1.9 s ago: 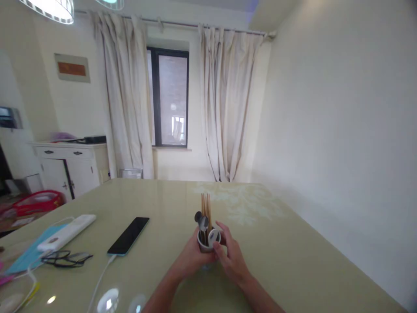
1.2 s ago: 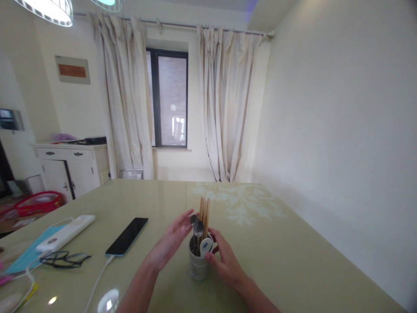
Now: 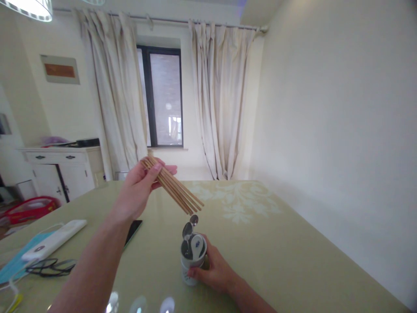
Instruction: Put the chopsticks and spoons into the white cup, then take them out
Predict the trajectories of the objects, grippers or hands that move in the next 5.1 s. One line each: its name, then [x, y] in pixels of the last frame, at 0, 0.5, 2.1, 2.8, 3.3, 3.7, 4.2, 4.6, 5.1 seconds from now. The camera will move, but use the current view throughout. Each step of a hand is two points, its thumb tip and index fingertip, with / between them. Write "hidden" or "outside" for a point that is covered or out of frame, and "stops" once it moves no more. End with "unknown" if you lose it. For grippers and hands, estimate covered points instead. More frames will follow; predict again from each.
white cup: [193, 264] [194, 264] [182, 246] [178, 245] [178, 244] [179, 243] [180, 244] [180, 245] [181, 240]
bunch of wooden chopsticks: [173, 186] [155, 251] [154, 259] stops
white ceramic spoon: [197, 246] [198, 246] [188, 235] [184, 233] [182, 233] [182, 232] [182, 233] [181, 231] [155, 234]
large metal spoon: [188, 237] [188, 235] [142, 238] [144, 243] [145, 250] stops
slim metal spoon: [194, 224] [194, 225] [187, 218] [184, 216] [135, 225] [145, 245] [142, 252] [139, 258] [135, 268]
left hand: [163, 162]/[163, 165] [172, 213]/[167, 215] [149, 219]/[150, 222] [186, 213]/[185, 214] [140, 202]/[141, 209] [151, 227]/[150, 232] [183, 221]/[184, 223] [180, 219]/[180, 220] [158, 221]/[158, 223]
right hand: [189, 278]/[190, 240] [189, 276]/[189, 241] [174, 261]/[182, 234] [170, 257]/[178, 234] [170, 257]/[178, 232] [170, 257]/[179, 232] [172, 255]/[180, 230] [170, 255]/[179, 230] [173, 251]/[183, 230]

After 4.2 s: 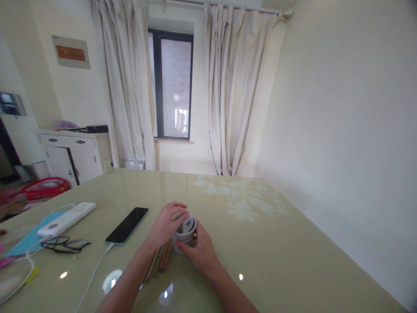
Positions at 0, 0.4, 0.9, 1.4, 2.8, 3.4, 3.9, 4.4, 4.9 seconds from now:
white ceramic spoon: [188, 224] [187, 222] [161, 223] [166, 226] [165, 221] [164, 221] [165, 220] [167, 221] [170, 221]
slim metal spoon: [148, 239] [145, 244] [141, 253] hidden hidden hidden hidden hidden hidden
left hand: [189, 214]/[190, 215] [187, 211]/[186, 212] [164, 211]/[163, 212] [165, 214]/[168, 214] [164, 216]/[163, 217] [164, 216]/[165, 215] [166, 217]/[165, 215] [174, 223]/[167, 210] [175, 220]/[171, 208]
right hand: [177, 244]/[185, 221] [175, 244]/[184, 222] [178, 241]/[188, 221] [183, 240]/[192, 219] [187, 244]/[195, 217] stops

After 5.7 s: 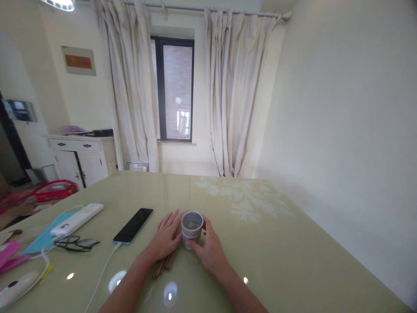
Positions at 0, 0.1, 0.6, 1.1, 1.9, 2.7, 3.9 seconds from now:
bunch of wooden chopsticks: [168, 256] [169, 255] [168, 257] [167, 260] [166, 261] [171, 246] [168, 257]
left hand: [182, 232]/[184, 215] [182, 232]/[185, 216] [183, 233]/[186, 218] [182, 234]/[187, 217] [182, 234]/[189, 221] [168, 213]/[168, 223] [182, 230]/[184, 216]

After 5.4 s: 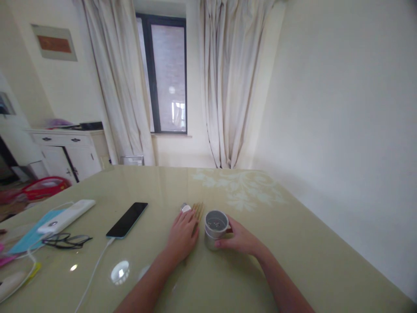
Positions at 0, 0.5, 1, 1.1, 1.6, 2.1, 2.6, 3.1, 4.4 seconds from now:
bunch of wooden chopsticks: [194, 221] [194, 211] stops
wooden chopstick: hidden [198, 204] [236, 215] [249, 209] [221, 204] [216, 204] [216, 204] [216, 204] hidden
wooden chopstick: hidden hidden hidden hidden hidden [204, 201] [244, 202] [223, 204] hidden
left hand: [197, 226]/[200, 224] [196, 213]/[196, 219] [206, 232]/[212, 226] [197, 220]/[202, 219] [194, 227]/[192, 230] [199, 216]/[198, 223] [195, 215]/[198, 220] [191, 224]/[190, 226] [194, 214]/[193, 219]
right hand: [214, 246]/[212, 219] [227, 217]/[228, 198] [233, 217]/[226, 218] [254, 207]/[245, 208] [220, 202]/[216, 204] [228, 209]/[224, 202] [247, 201]/[242, 201] [222, 207]/[219, 208] [219, 206]/[218, 209]

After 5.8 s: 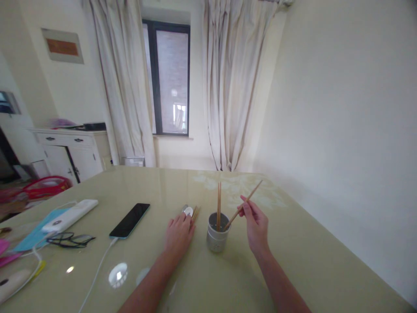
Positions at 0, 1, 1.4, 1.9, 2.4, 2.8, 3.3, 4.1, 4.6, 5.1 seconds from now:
wooden chopstick: hidden [215, 213] [248, 208] [226, 206] [227, 205] hidden hidden hidden hidden hidden
wooden chopstick: hidden hidden hidden hidden [196, 220] [197, 220] [198, 212] [239, 210] [230, 207] [228, 207]
left hand: [191, 225]/[191, 222] [202, 224]/[202, 225] [195, 217]/[196, 222] [189, 224]/[188, 223] [190, 225]/[189, 226] [192, 224]/[190, 226] [194, 217]/[192, 222] [200, 224]/[205, 218] [185, 223]/[188, 221] [187, 223]/[187, 224]
right hand: [245, 202]/[241, 196] [222, 222]/[217, 215] [254, 206]/[248, 207] [226, 206]/[222, 208] [227, 207]/[224, 211] [226, 207]/[222, 213] [225, 208]/[223, 218] [244, 209]/[238, 208] [231, 208]/[226, 205] [227, 210]/[222, 212]

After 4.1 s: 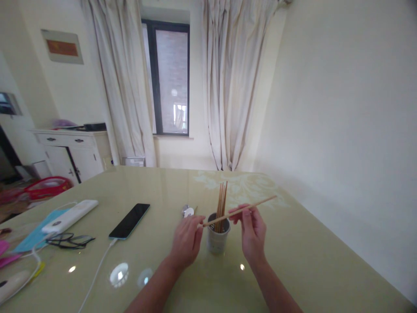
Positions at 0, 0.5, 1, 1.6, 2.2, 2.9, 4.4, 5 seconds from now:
white ceramic spoon: [189, 213] [189, 213] [189, 213] [189, 213] [189, 213] [189, 213] [193, 204] [186, 215]
wooden chopstick: [240, 210] [231, 207] [228, 208] hidden hidden hidden hidden hidden
wooden chopstick: [196, 210] [196, 210] [196, 210] [194, 219] [200, 208] [250, 206] [224, 206] [222, 205]
left hand: [201, 225]/[206, 219] [185, 223]/[188, 221] [188, 224]/[187, 224] [188, 224]/[188, 225] [193, 215]/[196, 216] [186, 219]/[186, 218] [191, 213]/[192, 213] [196, 215]/[187, 213]
right hand: [245, 209]/[239, 208] [231, 208]/[227, 205] [228, 210]/[223, 212] [227, 210]/[224, 215] [232, 215]/[226, 211] [255, 203]/[250, 203] [226, 212]/[223, 210] [225, 213]/[223, 215]

